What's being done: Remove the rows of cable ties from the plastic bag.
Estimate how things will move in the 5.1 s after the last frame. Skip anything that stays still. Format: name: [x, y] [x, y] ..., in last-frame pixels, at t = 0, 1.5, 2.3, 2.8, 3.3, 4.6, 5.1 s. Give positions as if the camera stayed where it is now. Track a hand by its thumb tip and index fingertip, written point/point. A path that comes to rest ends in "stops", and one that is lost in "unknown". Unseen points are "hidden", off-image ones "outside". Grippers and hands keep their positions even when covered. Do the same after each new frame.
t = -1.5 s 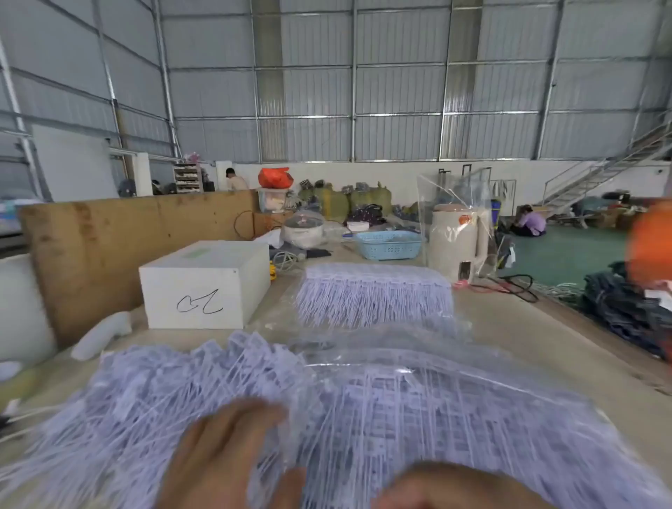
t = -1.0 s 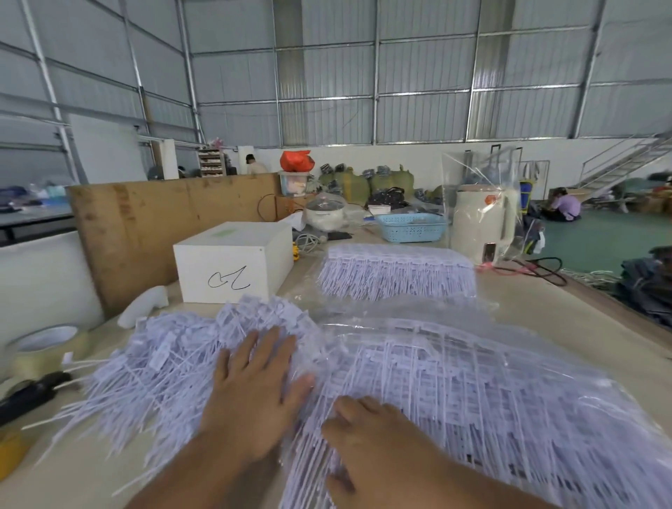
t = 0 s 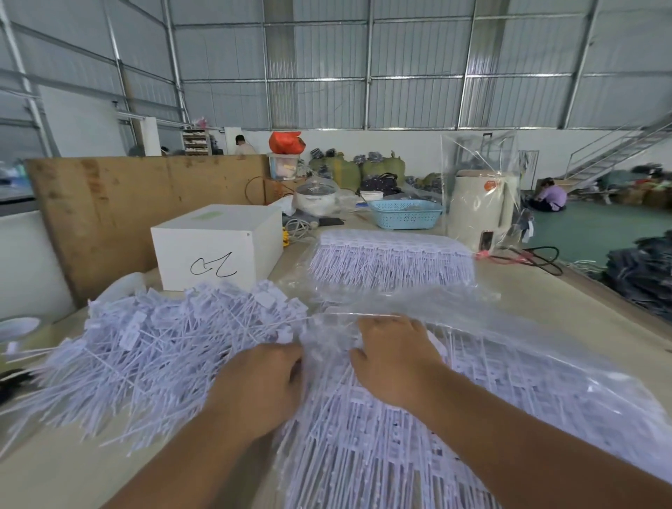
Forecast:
clear plastic bag of cable tie rows: [467, 357] [479, 349] [536, 377] stops
row of white cable ties: hidden [347, 324] [378, 315] [393, 321] [390, 330] [414, 361] [361, 328]
left hand: [299, 359]/[290, 374] [337, 348]/[336, 341] [314, 289]/[342, 338] [388, 308]/[398, 306] [373, 296]/[401, 329] [439, 356]/[423, 367] [381, 319]/[381, 322]
right hand: [352, 344]/[363, 330] [363, 333]/[357, 322] [397, 326]/[424, 325] [395, 346]/[404, 337] [391, 332]/[399, 360] [416, 371]/[431, 386] [434, 345]/[442, 367]

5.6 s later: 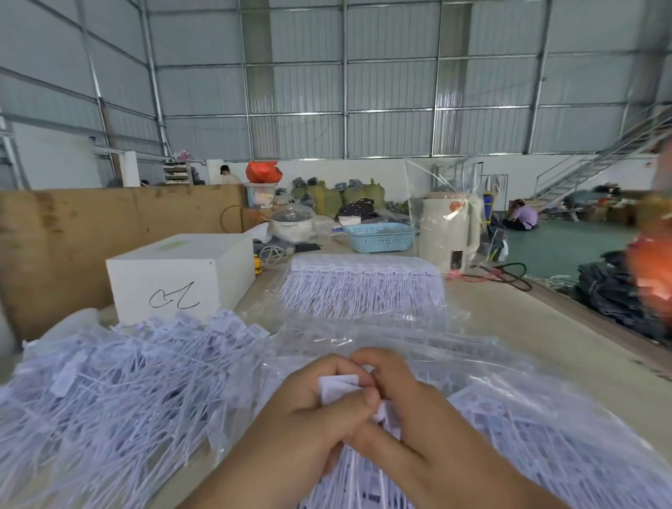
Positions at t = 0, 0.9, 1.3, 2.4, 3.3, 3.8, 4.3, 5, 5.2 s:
row of white cable ties: [341, 390] [343, 390] [339, 382] [328, 371] [345, 374] [329, 370] [316, 360] [337, 373] [330, 371]
left hand: [379, 403]/[376, 395] [342, 356]/[354, 363] [370, 396]/[367, 376] [350, 358]/[348, 370] [372, 370]/[387, 365] [356, 376]/[355, 355] [339, 348]/[346, 371] [379, 408]/[383, 376] [367, 396]/[371, 371]
right hand: [336, 420]/[336, 361] [334, 434]/[338, 359] [339, 430]/[341, 350] [347, 382]/[375, 402] [352, 426]/[357, 333] [367, 399]/[386, 422] [356, 380]/[375, 399] [350, 420]/[359, 377] [346, 416]/[345, 380]

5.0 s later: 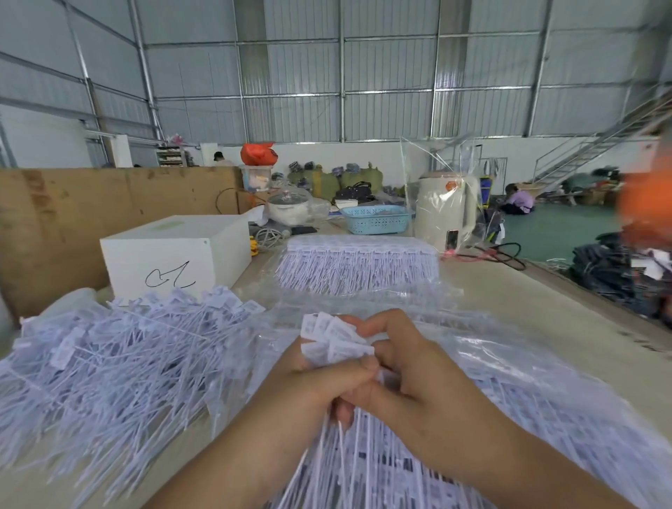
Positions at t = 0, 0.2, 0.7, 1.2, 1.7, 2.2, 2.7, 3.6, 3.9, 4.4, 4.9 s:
row of white cable ties: [332, 339] [325, 338] [315, 335] [299, 325] [259, 320] [322, 340] [326, 333] [277, 328] [327, 333] [308, 330] [305, 330]
left hand: [372, 371]/[377, 343] [361, 361]/[365, 338] [357, 337]/[351, 334] [330, 320]/[332, 325] [296, 307]/[299, 316] [354, 331]/[367, 343] [363, 342]/[363, 342] [312, 308]/[310, 351] [357, 330]/[373, 335] [337, 323]/[339, 326] [334, 313]/[337, 324]
right hand: [343, 381]/[353, 343] [340, 379]/[339, 346] [346, 378]/[348, 384] [334, 358]/[354, 367] [356, 320]/[390, 354] [344, 369]/[339, 333] [344, 375]/[338, 322] [362, 330]/[375, 339] [351, 360]/[348, 301] [358, 357]/[366, 378] [362, 338]/[359, 361]

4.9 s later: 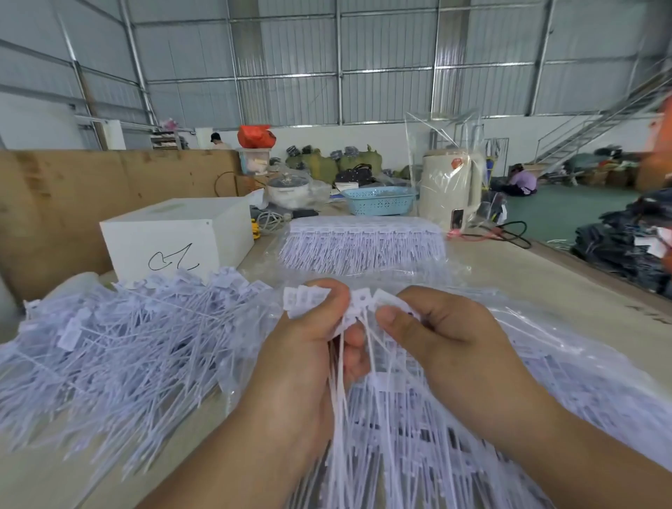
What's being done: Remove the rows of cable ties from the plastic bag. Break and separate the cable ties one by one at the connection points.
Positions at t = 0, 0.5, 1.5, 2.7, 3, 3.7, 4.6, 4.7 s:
row of white cable ties: [320, 302] [306, 287] [323, 306] [342, 317] [327, 292] [328, 285] [253, 296] [257, 297]
left hand: [349, 284]/[353, 296] [344, 280]/[343, 300] [355, 299]/[353, 302] [384, 317]/[387, 345] [361, 297]/[352, 308] [382, 333]/[380, 322] [258, 299]/[222, 289] [270, 309]/[233, 277]
right hand: [379, 308]/[376, 333] [372, 316]/[371, 308] [368, 327]/[390, 365] [346, 344]/[347, 343] [332, 368]/[350, 293] [344, 389]/[312, 348] [351, 366]/[354, 393] [360, 356]/[353, 363]

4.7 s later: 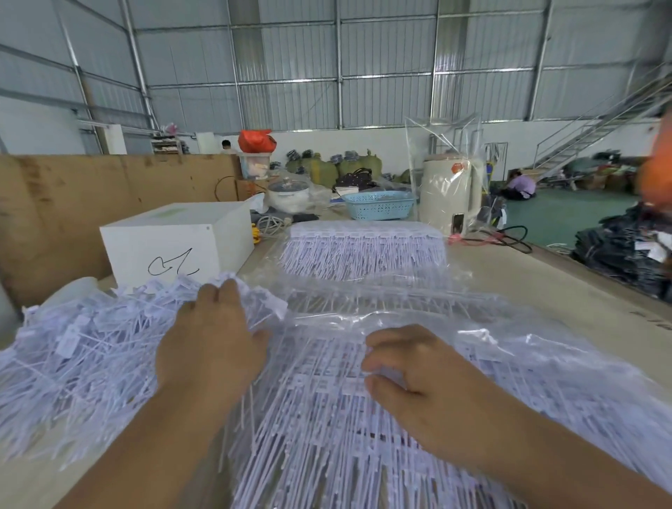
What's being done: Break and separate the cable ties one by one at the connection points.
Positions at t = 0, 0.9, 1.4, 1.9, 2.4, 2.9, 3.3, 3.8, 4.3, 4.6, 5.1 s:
clear plastic bag of cable tie rows: [472, 346] [472, 346] [472, 346] [472, 346] [478, 336] [480, 351] [508, 361] [487, 346] stops
single white cable tie: hidden hidden [374, 351] [303, 292] hidden hidden hidden hidden hidden hidden hidden
row of white cable ties: hidden hidden hidden [362, 337] [362, 337] [362, 337] [379, 327] [382, 300] [365, 298] [377, 308] [368, 318]
left hand: [270, 316]/[233, 284] [350, 357]/[362, 351] [371, 342]/[372, 349] [295, 283]/[308, 300] [325, 325]/[325, 322] [345, 337]/[332, 307] [352, 318]/[337, 299] [304, 290]/[332, 309] [314, 295]/[316, 284] [344, 329]/[330, 321] [321, 299]/[318, 317]
right hand: [362, 365]/[355, 372] [381, 359]/[378, 354] [372, 350]/[381, 360] [386, 351]/[378, 318] [384, 356]/[383, 347] [378, 371]/[384, 315] [390, 332]/[388, 315] [418, 305]/[423, 316] [408, 331]/[434, 342] [394, 345]/[422, 349] [405, 337]/[377, 278]

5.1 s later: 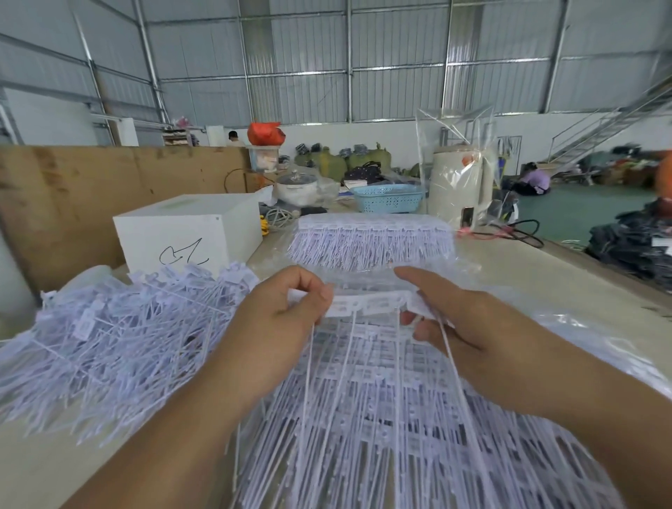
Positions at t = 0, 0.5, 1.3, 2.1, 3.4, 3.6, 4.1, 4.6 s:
row of white cable ties: [373, 304] [373, 332] [365, 331] [338, 356] [358, 326] [351, 334] [341, 347] [343, 331]
left hand: [328, 285]/[324, 303] [372, 308]/[370, 341] [361, 312]/[351, 346] [345, 307]/[366, 338] [346, 313]/[360, 313] [363, 318]/[377, 315] [363, 332]/[354, 354] [352, 303]/[341, 335]
right hand: [409, 324]/[383, 265] [364, 335]/[372, 345] [368, 324]/[414, 359] [357, 337]/[354, 292] [362, 328]/[381, 344] [348, 346]/[364, 336] [344, 380]/[375, 397] [342, 353]/[353, 355]

